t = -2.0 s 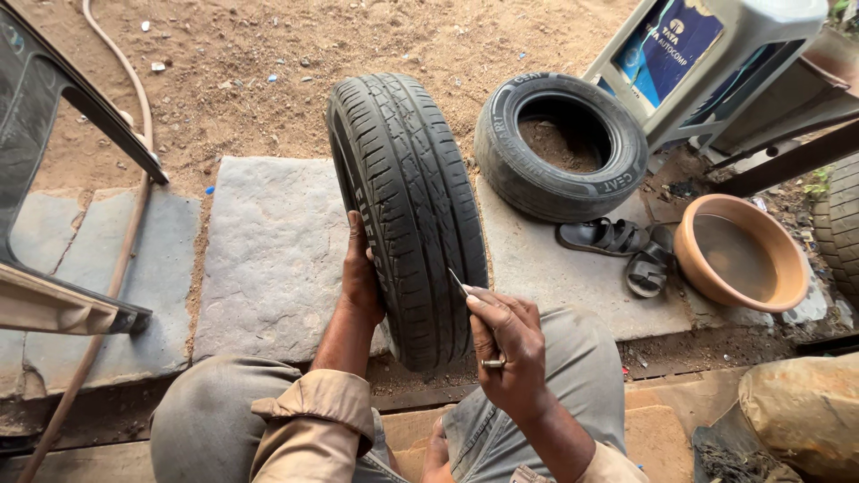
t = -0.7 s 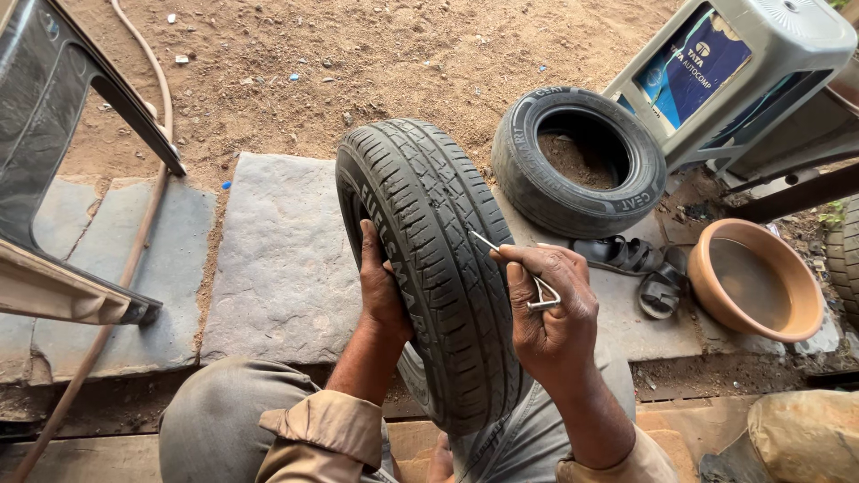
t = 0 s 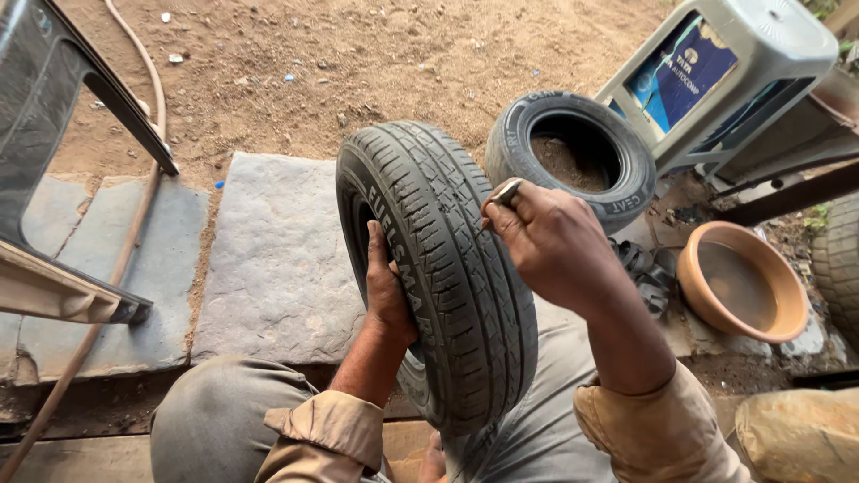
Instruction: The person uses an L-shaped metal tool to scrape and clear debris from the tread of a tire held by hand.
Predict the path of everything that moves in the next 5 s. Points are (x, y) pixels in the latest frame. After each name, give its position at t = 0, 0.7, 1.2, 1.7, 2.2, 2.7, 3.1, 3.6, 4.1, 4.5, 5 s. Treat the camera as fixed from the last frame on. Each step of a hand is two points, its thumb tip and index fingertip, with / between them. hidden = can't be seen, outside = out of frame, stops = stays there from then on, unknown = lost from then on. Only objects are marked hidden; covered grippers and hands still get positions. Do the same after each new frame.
black Fuelsmart tire: (436, 272) (438, 274) (455, 282) (455, 285) (443, 275) (429, 264) (430, 270) (433, 276) (432, 279) (431, 278) (434, 270)
L-shaped metal tool: (498, 204) (500, 235) (483, 209) (520, 218) (516, 300) (522, 290) (528, 260) (519, 242) (515, 249) (518, 258) (542, 256)
left hand: (369, 225)/(446, 228) (370, 223)/(445, 227) (398, 231)/(465, 240) (404, 231)/(465, 246) (391, 236)/(444, 233) (372, 250)/(429, 232) (366, 249)/(424, 229) (360, 243)/(423, 227) (361, 242)/(427, 227) (361, 236)/(433, 225) (358, 232)/(420, 223)
right hand: (491, 210)/(496, 211) (492, 234)/(489, 227) (475, 216)/(489, 219) (503, 237)/(524, 242) (502, 291)/(509, 274) (507, 281)/(511, 263) (516, 259)/(508, 251) (508, 239)/(499, 235) (505, 251)/(494, 242) (506, 257)/(505, 250) (528, 255)/(525, 245)

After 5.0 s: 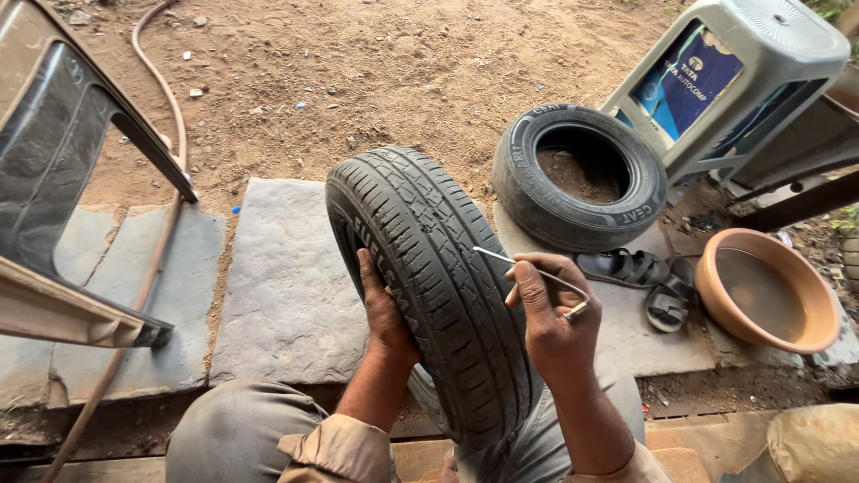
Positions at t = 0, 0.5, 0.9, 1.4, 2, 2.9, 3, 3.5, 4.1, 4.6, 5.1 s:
black Fuelsmart tire: (435, 288) (438, 286) (438, 287) (442, 289) (438, 291) (447, 306) (449, 308) (443, 304) (432, 294) (432, 287) (432, 283)
L-shaped metal tool: (537, 271) (609, 260) (541, 283) (507, 266) (501, 257) (483, 260) (481, 260) (473, 262) (503, 268) (584, 282) (548, 321)
left hand: (358, 254)/(419, 243) (355, 252)/(412, 239) (357, 255)/(411, 241) (367, 257)/(430, 241) (366, 255)/(433, 245) (380, 252)/(445, 250) (386, 247)/(447, 253) (375, 242)/(423, 248) (357, 237)/(410, 236) (355, 234)/(408, 231) (357, 229)/(408, 228)
right hand: (523, 271)/(520, 261) (577, 269)/(592, 243) (536, 297)/(528, 271) (506, 277)/(500, 258) (501, 268)/(497, 254) (490, 254)/(496, 252) (487, 255)/(497, 253) (485, 254)/(473, 252) (514, 290)/(497, 272) (575, 285)/(561, 269) (549, 336)/(532, 312)

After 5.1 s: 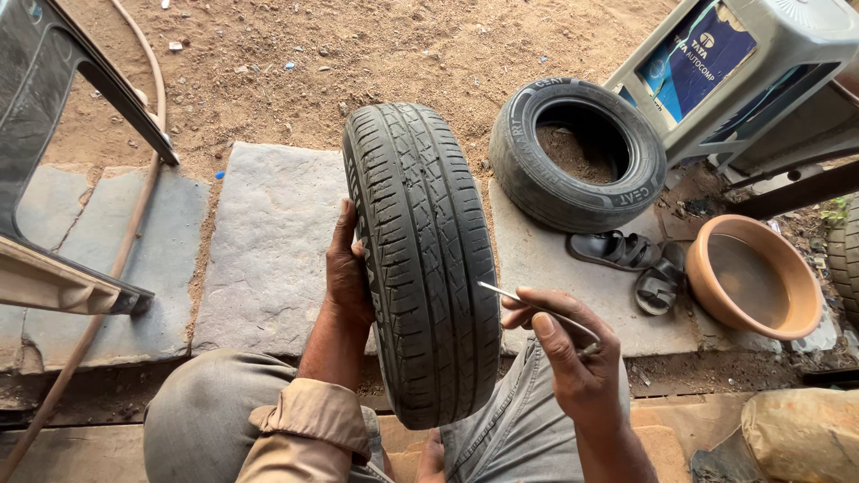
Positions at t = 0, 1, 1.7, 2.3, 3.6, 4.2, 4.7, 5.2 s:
black Fuelsmart tire: (423, 263) (424, 266) (421, 257) (422, 249) (436, 287) stops
L-shaped metal tool: (544, 309) (505, 284) (504, 274) (546, 270) (528, 257) (570, 280) (528, 268) (511, 262)
left hand: (345, 202)/(400, 203) (351, 206)/(395, 206) (348, 211)/(408, 210) (357, 216)/(411, 237) (357, 209)/(414, 215) stops
right hand: (544, 323)/(528, 298) (496, 280)/(487, 265) (492, 272)/(488, 255) (540, 262)/(527, 251) (517, 251)/(503, 242) (592, 276)/(559, 275) (536, 260)/(512, 268) (508, 259)/(496, 273)

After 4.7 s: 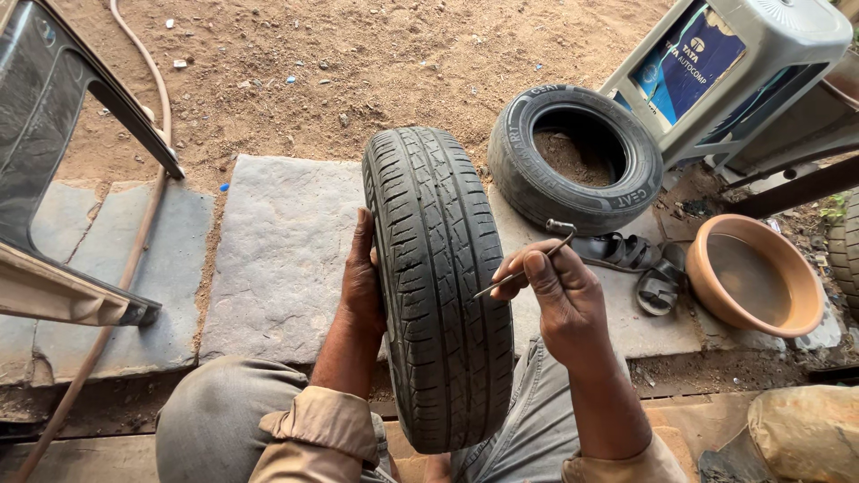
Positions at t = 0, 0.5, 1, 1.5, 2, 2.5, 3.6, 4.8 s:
L-shaped metal tool: (528, 267) (511, 261) (487, 253) (512, 308) (522, 301) (528, 284) (483, 254) (534, 329)
right hand: (535, 259)/(513, 268) (508, 259)/(497, 273) (481, 246)/(479, 275) (501, 308)/(495, 308) (530, 302)/(507, 297) (548, 277)/(518, 286) (476, 245)/(482, 266) (519, 329)/(518, 328)

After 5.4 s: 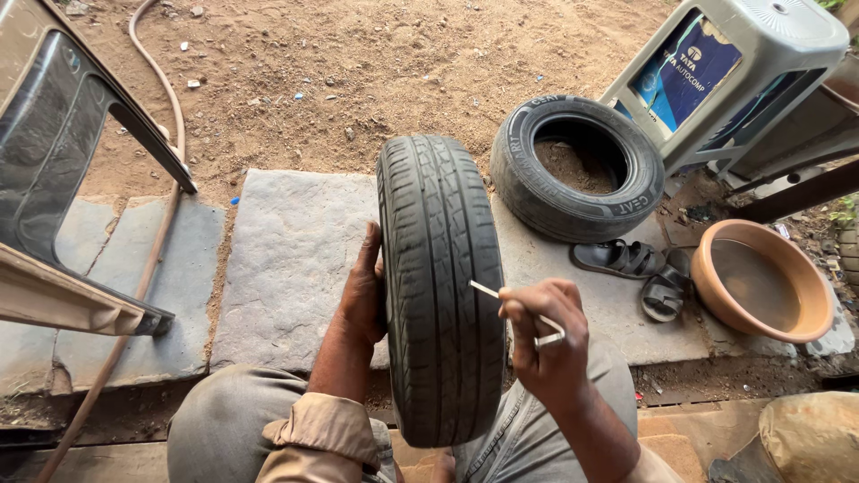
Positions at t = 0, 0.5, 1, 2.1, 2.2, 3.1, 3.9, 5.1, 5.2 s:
black Fuelsmart tire: (440, 288) (435, 277) (437, 271) (443, 262) (442, 263) (445, 302) (449, 306) stops
L-shaped metal tool: (523, 309) (506, 277) (538, 294) (519, 315) (517, 314) (571, 246) (543, 276) (536, 282) (531, 278)
right hand: (508, 302)/(502, 296) (492, 273)/(491, 264) (549, 291)/(526, 291) (499, 308)/(487, 299) (497, 307)/(484, 300) (569, 243)/(553, 232) (532, 277)/(530, 257) (528, 287)/(537, 249) (512, 291)/(520, 251)

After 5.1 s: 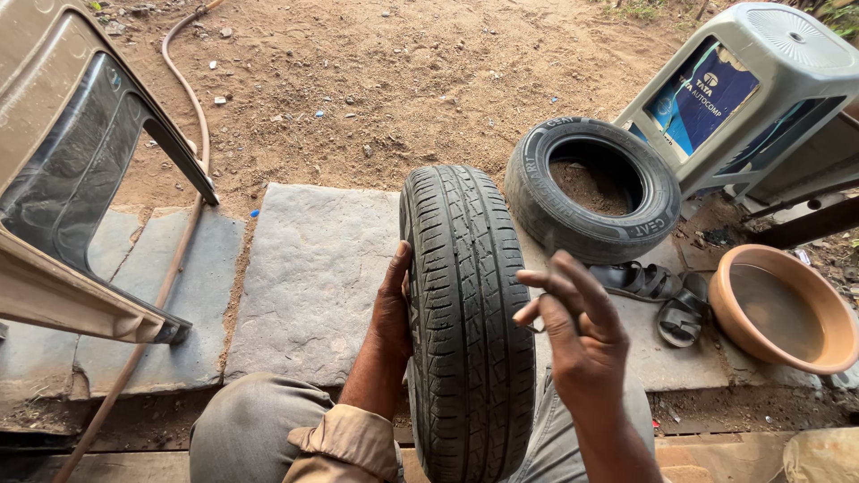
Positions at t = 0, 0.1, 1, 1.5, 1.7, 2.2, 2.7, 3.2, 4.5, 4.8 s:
L-shaped metal tool: (557, 298) (551, 294) (562, 275) (556, 295) (556, 293) (547, 282) (526, 283) (544, 336) (534, 325) (531, 329)
right hand: (548, 303)/(558, 265) (532, 306)/(540, 267) (556, 308)/(562, 264) (557, 303)/(544, 287) (555, 301)/(548, 286) (545, 294)/(550, 274) (522, 288)/(526, 277) (539, 329)/(540, 321) (511, 325)/(502, 318) (508, 326)/(496, 326)

